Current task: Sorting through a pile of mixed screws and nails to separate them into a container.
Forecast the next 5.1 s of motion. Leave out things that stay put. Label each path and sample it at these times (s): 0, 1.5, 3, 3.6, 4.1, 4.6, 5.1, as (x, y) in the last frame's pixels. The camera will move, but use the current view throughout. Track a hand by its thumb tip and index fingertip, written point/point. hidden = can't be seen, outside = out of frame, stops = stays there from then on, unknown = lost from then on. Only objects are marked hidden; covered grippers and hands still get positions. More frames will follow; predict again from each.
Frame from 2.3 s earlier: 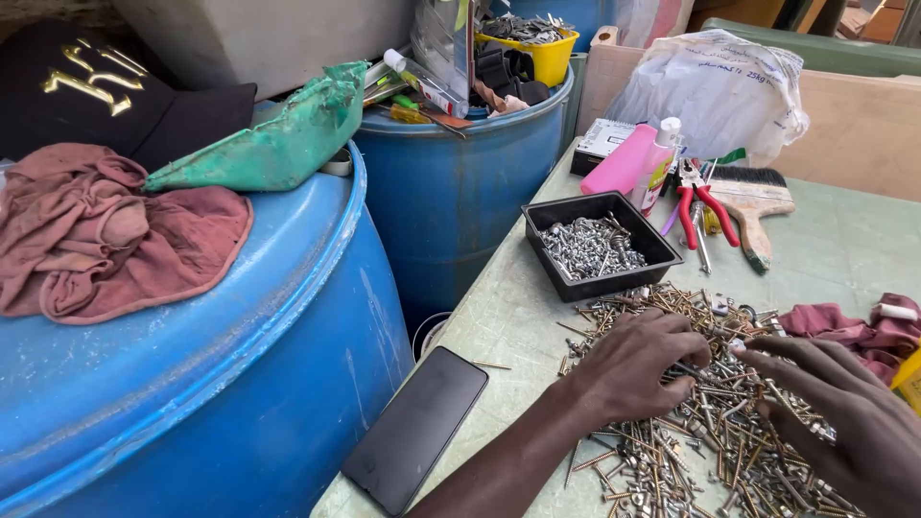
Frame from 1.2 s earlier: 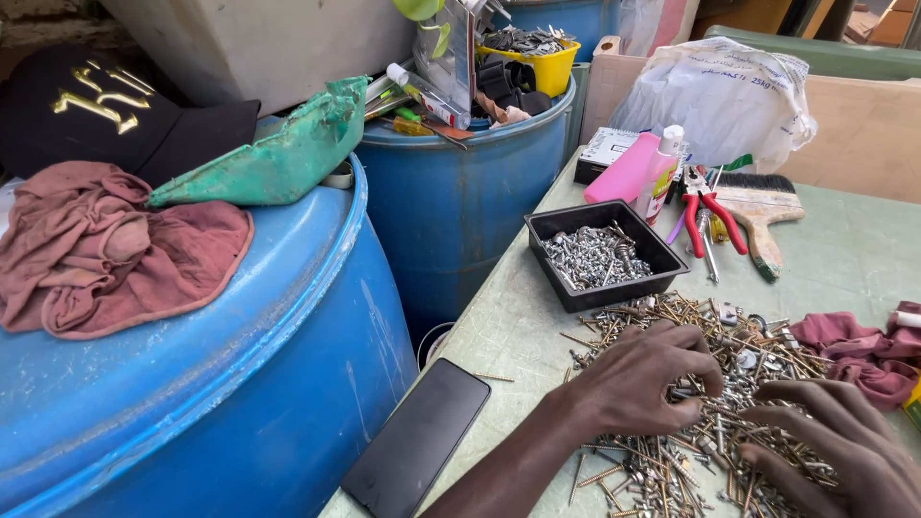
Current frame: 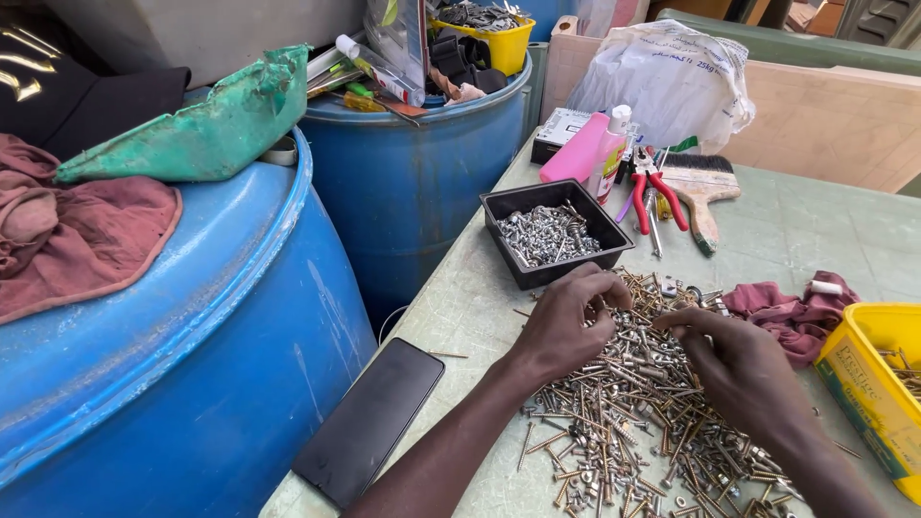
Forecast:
handful of small silver screws: hidden hidden hidden (715, 367) (712, 372) (732, 375) (753, 378)
left hand: (601, 317)/(626, 309) (597, 359)/(627, 332) (637, 330)/(651, 315) (600, 358)/(617, 358) (598, 354)/(600, 353) (636, 332)/(639, 334) (679, 323)/(689, 323)
right hand: (683, 335)/(650, 329) (683, 324)/(677, 349) (672, 340)/(668, 358) (696, 325)/(688, 365) (690, 327)/(682, 365) (685, 333)/(683, 347) (699, 359)/(687, 352)

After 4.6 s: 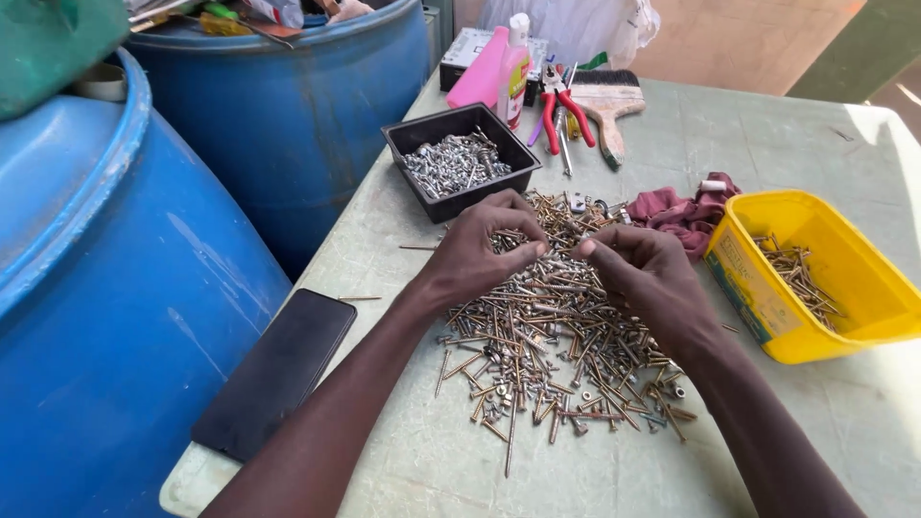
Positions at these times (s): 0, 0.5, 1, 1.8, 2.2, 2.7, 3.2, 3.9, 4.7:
handful of small silver screws: (627, 280) (645, 280) (665, 277) (660, 276) (679, 300) (702, 329) hidden hidden (699, 306)
left hand: (542, 252)/(544, 254) (576, 237)/(585, 236) (543, 280)/(541, 283) (585, 277)/(598, 277) (621, 371)/(654, 328) (571, 316)/(568, 309) (569, 300)/(565, 287) (598, 315)/(596, 321) (599, 315)/(603, 320)
right hand: (583, 246)/(582, 260) (597, 270)/(588, 265) (655, 235)/(634, 257) (641, 237)/(633, 248) (663, 282)/(669, 313) (651, 337)/(639, 338) (621, 341)/(613, 338) (630, 297)/(625, 315) (685, 266)/(669, 285)

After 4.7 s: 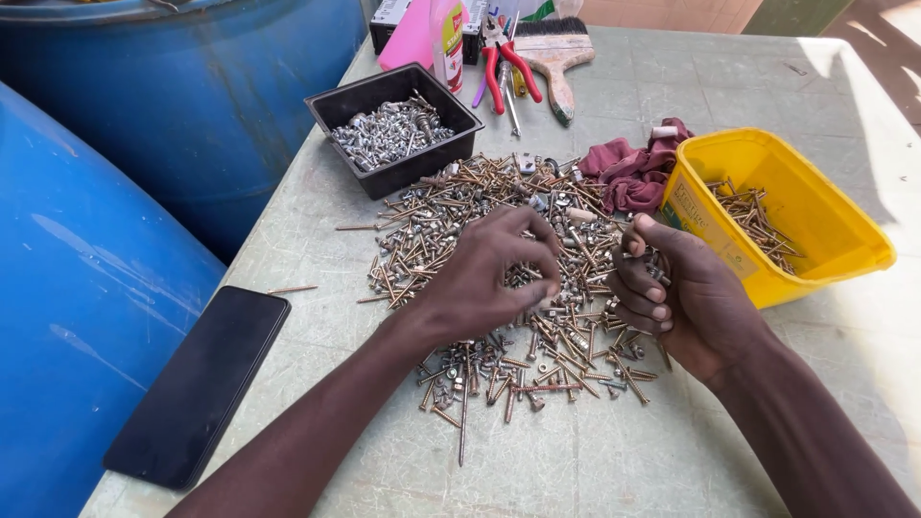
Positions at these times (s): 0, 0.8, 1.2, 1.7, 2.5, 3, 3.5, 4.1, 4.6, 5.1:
handful of small silver screws: (652, 265) (623, 288) (637, 283) (632, 286) (625, 291) (620, 291) (629, 290) (636, 286) hidden hidden
left hand: (550, 285)/(554, 290) (537, 245)/(556, 242) (522, 301)/(521, 292) (553, 254)/(557, 261) (526, 305)/(528, 311) (556, 277)/(571, 239) (524, 297)/(520, 296) (541, 265)/(541, 266) (521, 283)/(522, 285) (515, 294)/(516, 296)
right hand: (635, 223)/(620, 245) (605, 242)/(576, 261) (614, 235)/(598, 277) (566, 268)/(551, 279) (591, 248)/(589, 295) (590, 248)/(576, 279) (602, 239)/(598, 285) (630, 242)/(610, 264) (600, 250)/(584, 273) (562, 296)/(559, 309)

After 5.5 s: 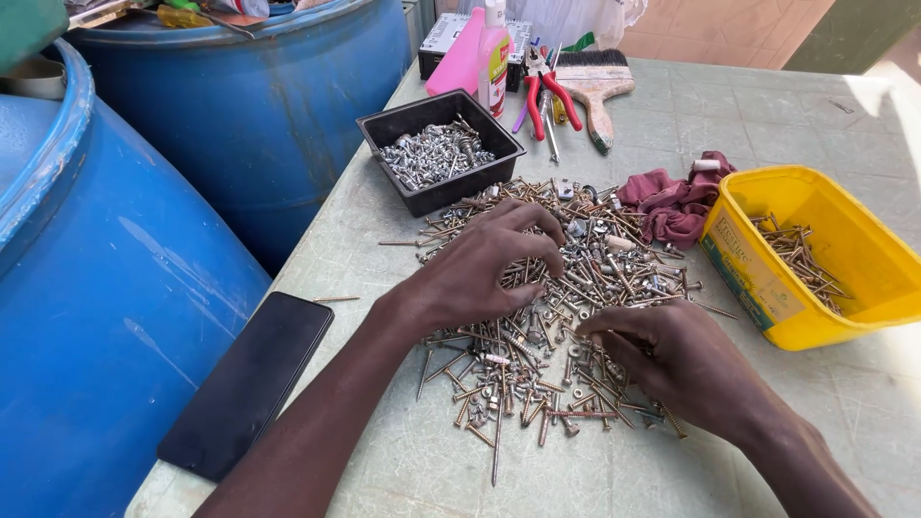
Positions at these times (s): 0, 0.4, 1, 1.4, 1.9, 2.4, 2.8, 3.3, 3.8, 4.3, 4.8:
handful of small silver screws: hidden hidden hidden hidden (709, 309) (705, 310) (701, 311) (697, 312) (697, 311) (697, 309) (667, 314)
left hand: (546, 300)/(556, 285) (546, 294)/(555, 291) (563, 319)/(555, 315) (592, 296)/(589, 301) (591, 325)/(621, 281) (559, 301)/(559, 295) (569, 300)/(577, 297) (592, 302)/(594, 298) (592, 283)/(591, 290) (587, 299)/(580, 322) (558, 235)/(569, 235)
right hand: (598, 338)/(580, 341) (550, 356)/(551, 362) (614, 293)/(607, 310) (592, 308)/(579, 303) (709, 246)/(699, 296) (666, 266)/(646, 278) (608, 315)/(599, 304) (679, 261)/(666, 292) (613, 320)/(607, 315) (689, 257)/(691, 292) (583, 294)/(568, 286)

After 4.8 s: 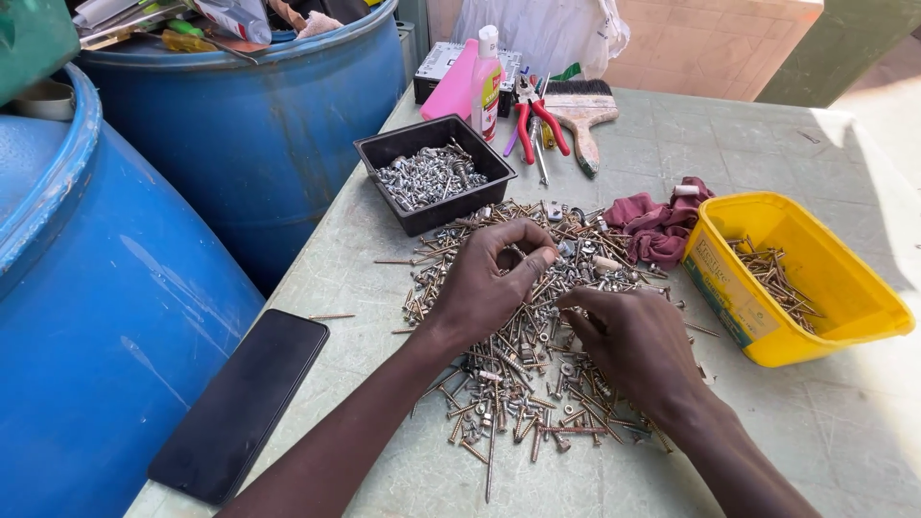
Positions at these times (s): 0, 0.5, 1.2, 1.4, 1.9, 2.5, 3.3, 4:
handful of small silver screws: (654, 333) (627, 338) (655, 333) (668, 317) hidden hidden hidden hidden
left hand: (550, 256)/(560, 256) (591, 281)/(597, 282) (595, 285)/(608, 276) (591, 310)/(596, 299) (583, 319)/(574, 315) (548, 298)/(559, 290) (559, 301)/(595, 266) (578, 340)/(583, 326)
right hand: (573, 313)/(559, 305) (623, 287)/(603, 308) (635, 285)/(635, 292) (650, 269)/(650, 294) (464, 135)/(481, 158) (524, 202)/(497, 184) (584, 339)/(569, 305) (645, 319)/(647, 316)

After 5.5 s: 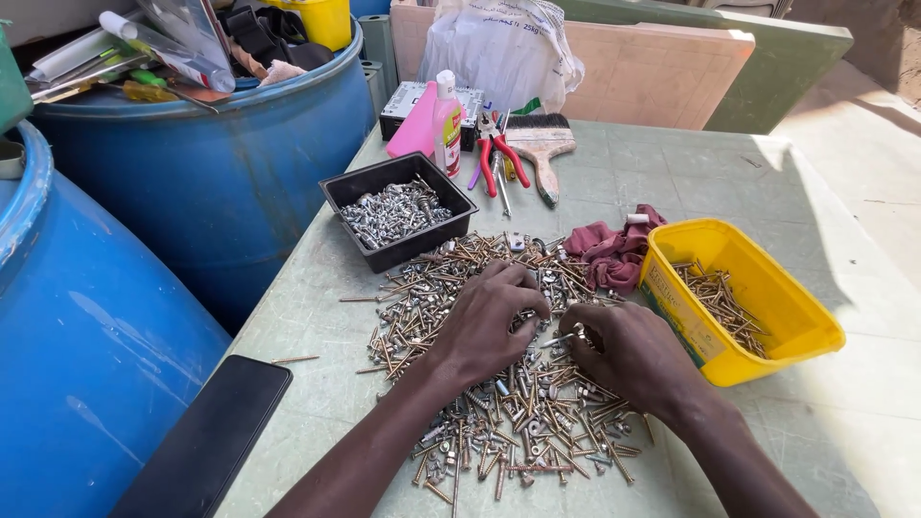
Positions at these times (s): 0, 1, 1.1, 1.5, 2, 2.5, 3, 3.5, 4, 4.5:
long silver screw: hidden (627, 308) (624, 324) (622, 330) (646, 313) (646, 330) (647, 346) (628, 362) hidden hidden
left hand: (531, 320)/(545, 323) (555, 340)/(557, 346) (554, 317)/(557, 327) (559, 288)/(578, 294) (595, 400)/(597, 391) (629, 411)/(633, 410) (600, 359)/(606, 361) (594, 331)/(602, 333) (618, 406)/(608, 410) (613, 439)/(609, 437)
right hand: (573, 344)/(556, 325) (637, 272)/(612, 297) (609, 286)/(604, 308) (601, 291)/(589, 299) (626, 277)/(629, 317) (617, 287)/(621, 319) (621, 349)/(620, 360) (601, 377)/(592, 374) (609, 316)/(638, 349) (611, 318)/(614, 348)

